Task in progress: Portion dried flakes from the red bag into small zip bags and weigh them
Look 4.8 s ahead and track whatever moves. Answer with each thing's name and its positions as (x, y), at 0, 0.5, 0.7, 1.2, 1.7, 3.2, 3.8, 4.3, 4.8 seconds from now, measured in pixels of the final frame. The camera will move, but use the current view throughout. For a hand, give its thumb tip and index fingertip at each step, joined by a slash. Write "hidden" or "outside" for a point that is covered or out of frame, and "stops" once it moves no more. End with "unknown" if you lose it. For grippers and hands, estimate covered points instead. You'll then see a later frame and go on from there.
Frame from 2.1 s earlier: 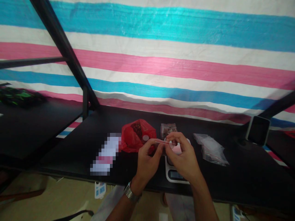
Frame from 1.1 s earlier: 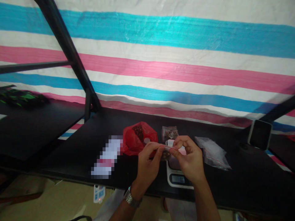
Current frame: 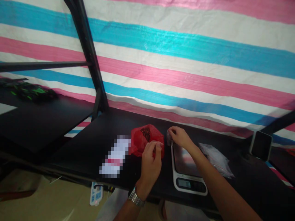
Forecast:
small clear zip bag: hidden hidden (209, 153) (200, 155) (169, 153) (176, 142) (182, 170) (153, 155) (151, 154)
small clear plastic scoop cup: (154, 143) (154, 143) (154, 143) (154, 143) (154, 143) (154, 143) (154, 143) (154, 143) (166, 134)
left hand: (158, 142)/(163, 147) (159, 143)/(164, 148) (159, 143)/(164, 149) (181, 163)/(181, 154) (170, 152)/(164, 158) (179, 163)/(182, 149) (186, 177)/(187, 159) (157, 154)/(155, 150) (154, 153)/(152, 149)
right hand: (169, 130)/(167, 132) (207, 147)/(206, 145) (213, 155)/(211, 154) (204, 150)/(196, 151) (169, 148)/(165, 143) (183, 153)/(178, 151) (183, 163)/(181, 165) (158, 148)/(153, 144) (166, 137)/(167, 135)

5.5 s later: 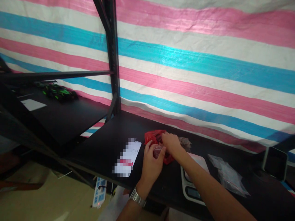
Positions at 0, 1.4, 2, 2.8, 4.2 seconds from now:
small clear zip bag: (157, 151) (154, 156) (161, 152) (162, 150) (151, 148)
small clear plastic scoop cup: hidden hidden (172, 141) (168, 139) (159, 144)
left hand: (162, 147)/(161, 148) (151, 142)/(154, 148) (167, 152)/(162, 145) (167, 149)/(161, 143) (156, 143)/(155, 143)
right hand: (160, 142)/(162, 139) (162, 151)/(165, 157) (172, 144)/(168, 148) (171, 144)/(172, 138) (157, 148)/(160, 150)

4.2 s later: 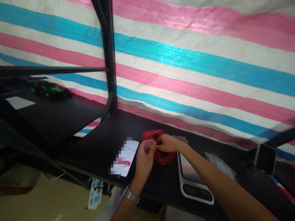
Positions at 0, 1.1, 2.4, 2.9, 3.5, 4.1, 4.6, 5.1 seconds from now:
small clear zip bag: (149, 147) (162, 148) (158, 162) (155, 158) (158, 156) (157, 156) (150, 155) (150, 154)
small clear plastic scoop cup: (157, 142) (166, 140) (167, 155) (166, 153) (164, 147) (164, 141) hidden hidden
left hand: (155, 142)/(153, 142) (165, 148)/(160, 140) (165, 153)/(162, 154) (162, 151)/(159, 151) (167, 157)/(163, 154) (165, 156)/(161, 153) (156, 151)/(153, 149) (155, 147)/(154, 149)
right hand: (156, 147)/(158, 149) (170, 146)/(170, 139) (168, 161)/(169, 159) (168, 154)/(171, 161) (167, 152)/(166, 150) (167, 146)/(167, 139) (161, 138)/(161, 137) (157, 135)/(158, 132)

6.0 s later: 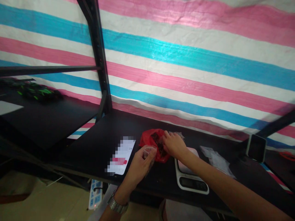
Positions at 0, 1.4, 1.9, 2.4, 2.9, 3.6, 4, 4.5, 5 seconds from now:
small clear zip bag: (149, 154) (150, 162) (142, 172) (167, 191) (167, 176) (168, 172) (172, 150) (167, 144) (167, 144)
small clear plastic scoop cup: hidden (167, 149) (167, 150) (166, 152) (167, 149) (168, 144) (179, 140) (175, 138) (171, 139)
left hand: (156, 148)/(157, 153) (160, 159)/(159, 163) (150, 169)/(149, 168) (175, 190)/(173, 183) (173, 174)/(171, 168) (176, 171)/(172, 164) (180, 148)/(174, 149) (175, 141)/(170, 141) (175, 142)/(170, 140)
right hand: (165, 144)/(165, 141) (169, 153)/(171, 150) (168, 156)/(167, 150) (166, 157)/(166, 151) (161, 154)/(166, 163) (169, 142)/(167, 149) (183, 139)/(176, 140) (179, 136)/(173, 138) (172, 144)/(172, 138)

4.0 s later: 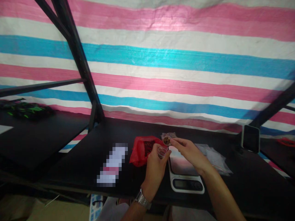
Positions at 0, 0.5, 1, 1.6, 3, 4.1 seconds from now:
small clear zip bag: (162, 152) (158, 147) (157, 147) (156, 147) (165, 152) (176, 148)
small clear plastic scoop cup: (166, 141) (164, 139) (160, 141) (162, 138) hidden hidden
left hand: (170, 149)/(165, 151) (165, 142)/(161, 143) (165, 143)/(160, 142) (164, 142)/(159, 143) (164, 147)/(167, 150) (162, 144)/(166, 142)
right hand: (169, 139)/(165, 142) (166, 137)/(163, 140) (161, 146)/(161, 140) (164, 137)/(164, 138) (168, 144)/(167, 147) (181, 141)/(181, 146)

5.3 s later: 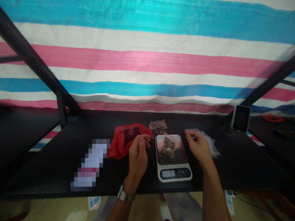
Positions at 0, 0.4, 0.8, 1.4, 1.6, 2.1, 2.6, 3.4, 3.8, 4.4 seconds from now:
small clear zip bag: (168, 148) (168, 148) (167, 148) (167, 150) (167, 150) (152, 145) (135, 142) (131, 144) (135, 145) (139, 144)
left hand: (142, 136)/(149, 139) (141, 137)/(148, 139) (140, 137)/(147, 140) (140, 137)/(146, 140) (140, 137)/(146, 140) (151, 140)/(154, 137) (132, 138)/(139, 133) (130, 141)/(134, 135) (131, 140)/(135, 135) (137, 140)/(147, 138)
right hand: (186, 132)/(184, 133) (177, 134)/(175, 134) (171, 135)/(168, 135) (170, 135)/(167, 137) (169, 137)/(167, 138) (157, 134)/(156, 138) (143, 124)/(140, 119) (152, 123)/(151, 121) (152, 124)/(151, 122) (148, 130)/(144, 129)

